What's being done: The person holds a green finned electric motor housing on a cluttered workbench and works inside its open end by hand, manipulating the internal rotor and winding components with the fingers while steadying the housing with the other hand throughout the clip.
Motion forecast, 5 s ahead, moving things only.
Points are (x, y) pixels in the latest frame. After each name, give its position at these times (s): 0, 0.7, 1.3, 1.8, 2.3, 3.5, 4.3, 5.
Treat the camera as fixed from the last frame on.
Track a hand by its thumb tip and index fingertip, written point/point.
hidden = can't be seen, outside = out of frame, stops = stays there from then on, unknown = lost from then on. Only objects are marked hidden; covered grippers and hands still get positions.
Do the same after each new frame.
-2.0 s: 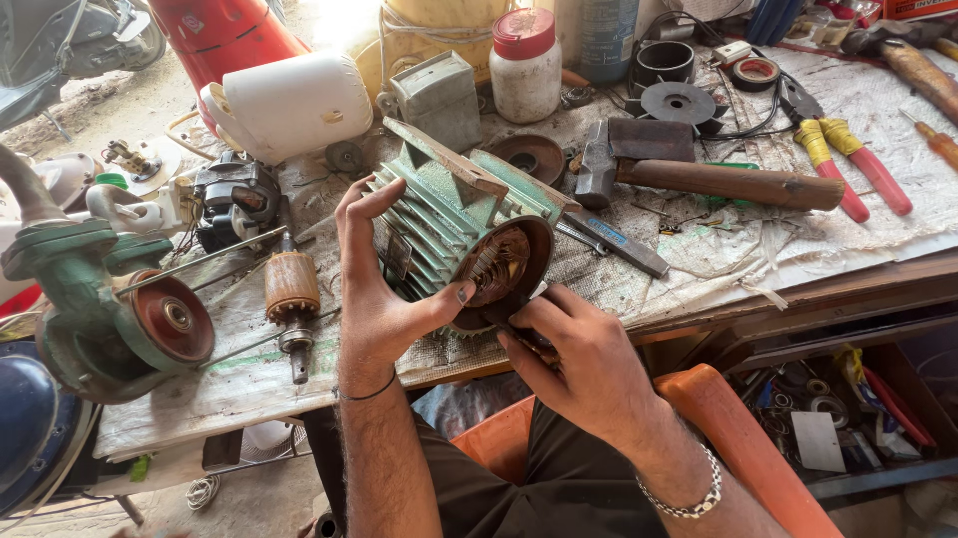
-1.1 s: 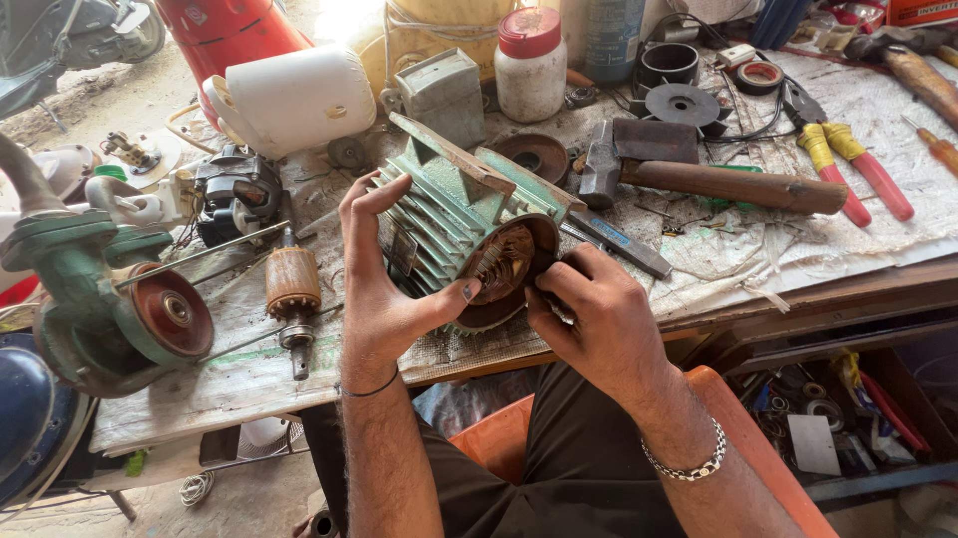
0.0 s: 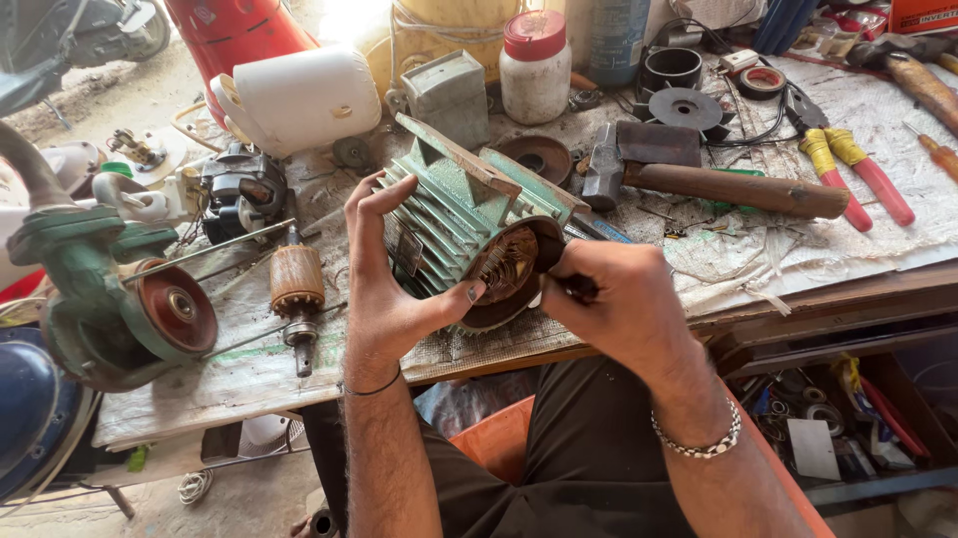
folded brown sandpaper piece: (557, 266) (554, 258) (553, 254) (554, 265) (556, 247) (565, 296) (565, 278) (568, 251)
right hand: (539, 288)/(560, 284) (546, 283)/(563, 273) (551, 279)/(572, 271) (546, 289)/(561, 280) (555, 274)/(570, 264) (547, 306)/(545, 299) (550, 299)/(554, 290) (555, 276)/(565, 265)

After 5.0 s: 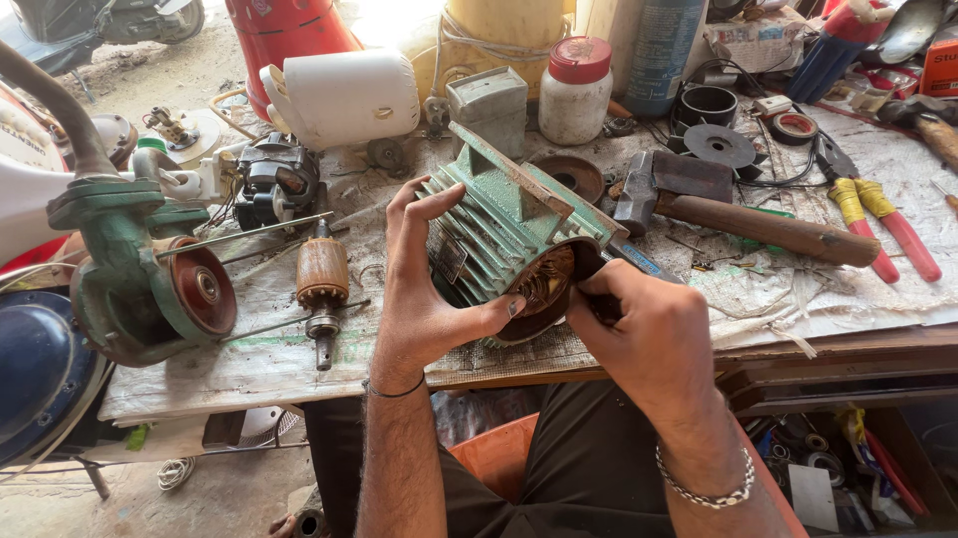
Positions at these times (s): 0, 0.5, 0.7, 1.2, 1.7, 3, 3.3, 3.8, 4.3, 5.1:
folded brown sandpaper piece: (591, 272) (588, 270) (585, 314) (590, 269) (590, 271) (588, 264) (590, 274) (587, 273) (587, 311) (554, 328)
right hand: (576, 296)/(586, 286) (573, 299)/(587, 292) (569, 318)/(569, 312) (577, 299)/(590, 289) (577, 291)/(593, 285) (571, 290)/(587, 281) (573, 298)/(584, 288) (571, 296)/(587, 288) (569, 322)/(572, 309) (552, 355)/(541, 324)

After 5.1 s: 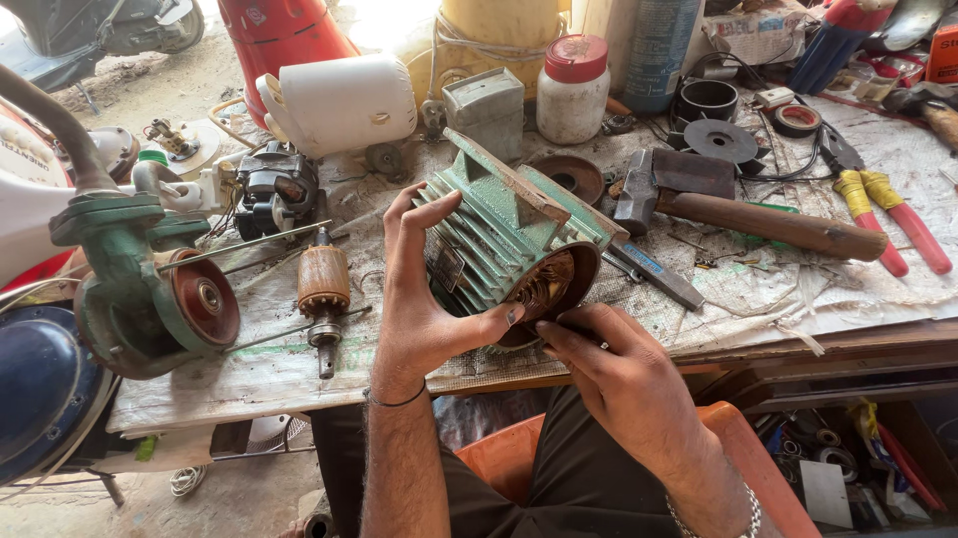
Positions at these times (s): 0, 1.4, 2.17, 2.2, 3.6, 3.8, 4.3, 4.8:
folded brown sandpaper piece: (557, 329) (579, 295) (551, 317) (553, 318) (587, 258) (556, 308) (576, 288) (587, 256)
left hand: (510, 312)/(455, 197) (495, 305)/(453, 180) (496, 306)/(451, 181) (496, 305)/(450, 181) (482, 301)/(450, 171) stops
right hand: (555, 357)/(544, 325) (576, 313)/(575, 298) (590, 331)/(556, 304) (587, 340)/(551, 307) (616, 296)/(589, 272) (564, 329)/(541, 313) (576, 318)/(569, 299) (595, 297)/(578, 275)

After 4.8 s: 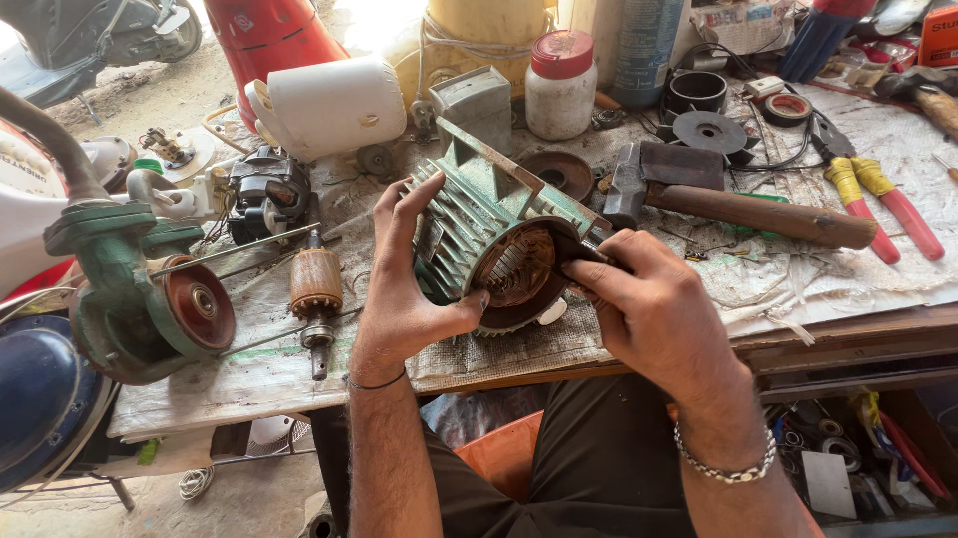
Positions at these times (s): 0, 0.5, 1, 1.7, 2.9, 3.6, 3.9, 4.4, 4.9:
folded brown sandpaper piece: (579, 251) (573, 272) (571, 274) (574, 253) (571, 252) (572, 243) (573, 261) (559, 239) (570, 253)
right hand: (588, 292)/(570, 271) (578, 302)/(558, 291) (592, 310)/(558, 291) (597, 290)/(568, 272) (599, 267)/(569, 273) (611, 288)/(586, 264) (599, 292)/(586, 276) (580, 271)/(578, 257) (619, 300)/(604, 288)

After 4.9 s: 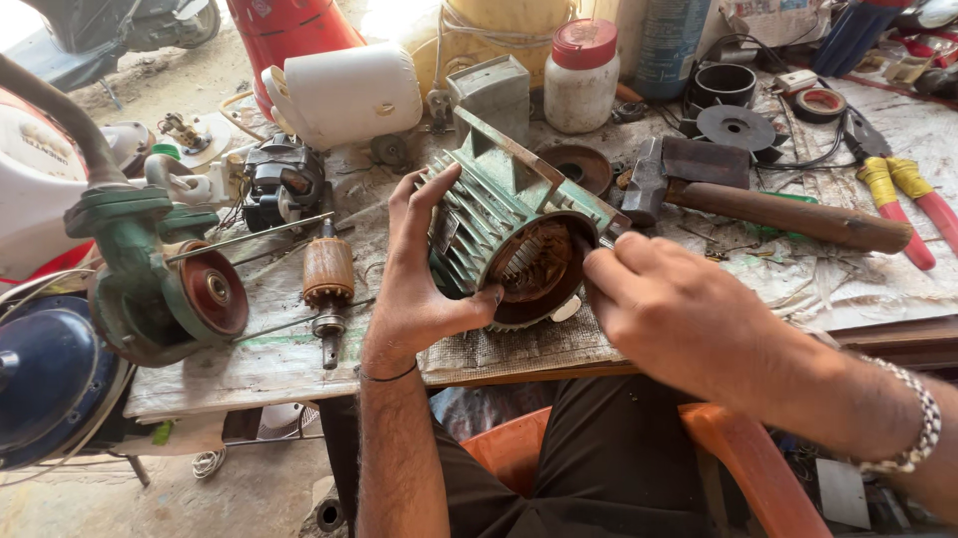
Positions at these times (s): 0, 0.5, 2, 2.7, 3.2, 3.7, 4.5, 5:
folded brown sandpaper piece: (585, 250) (591, 249) (534, 320) (541, 266) (534, 286) (532, 270) (577, 253) (597, 253)
left hand: (490, 299)/(454, 169) (490, 301)/(456, 168) (499, 297)/(457, 167) (503, 322)/(455, 178) stops
right hand: (634, 299)/(619, 286) (618, 283)/(612, 272) (548, 339)/(544, 318) (577, 281)/(545, 290) (539, 308)/(528, 295) (554, 274)/(533, 281) (608, 292)/(590, 245) (608, 274)/(624, 252)

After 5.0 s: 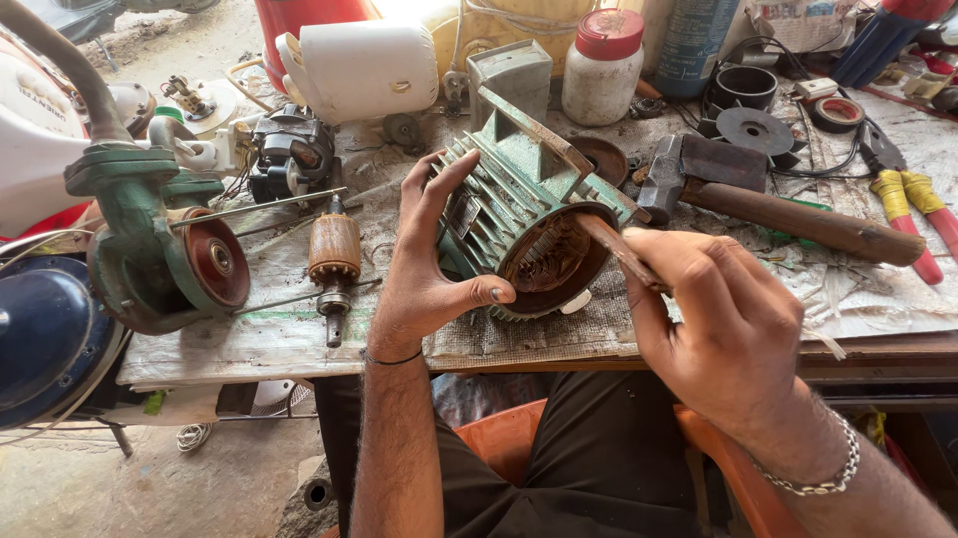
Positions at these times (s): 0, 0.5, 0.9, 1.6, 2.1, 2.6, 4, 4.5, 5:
folded brown sandpaper piece: (611, 247) (595, 225) (570, 240) (560, 247) (547, 252) (576, 236) (596, 240) (562, 242) (533, 259)
left hand: (509, 309)/(470, 167) (523, 284)/(473, 161) (522, 278)/(475, 162) (522, 283)/(474, 162) (520, 283)/(478, 156) (520, 287)/(473, 159) (512, 293)/(474, 159) (512, 296)/(474, 162) (503, 297)/(475, 169)
right hand: (620, 268)/(639, 247) (605, 240)/(606, 227) (550, 272)/(558, 255) (569, 289)/(569, 270) (555, 279)/(540, 266) (572, 265)/(571, 246) (596, 236)/(595, 219) (565, 269)/(562, 251) (544, 289)/(537, 276)

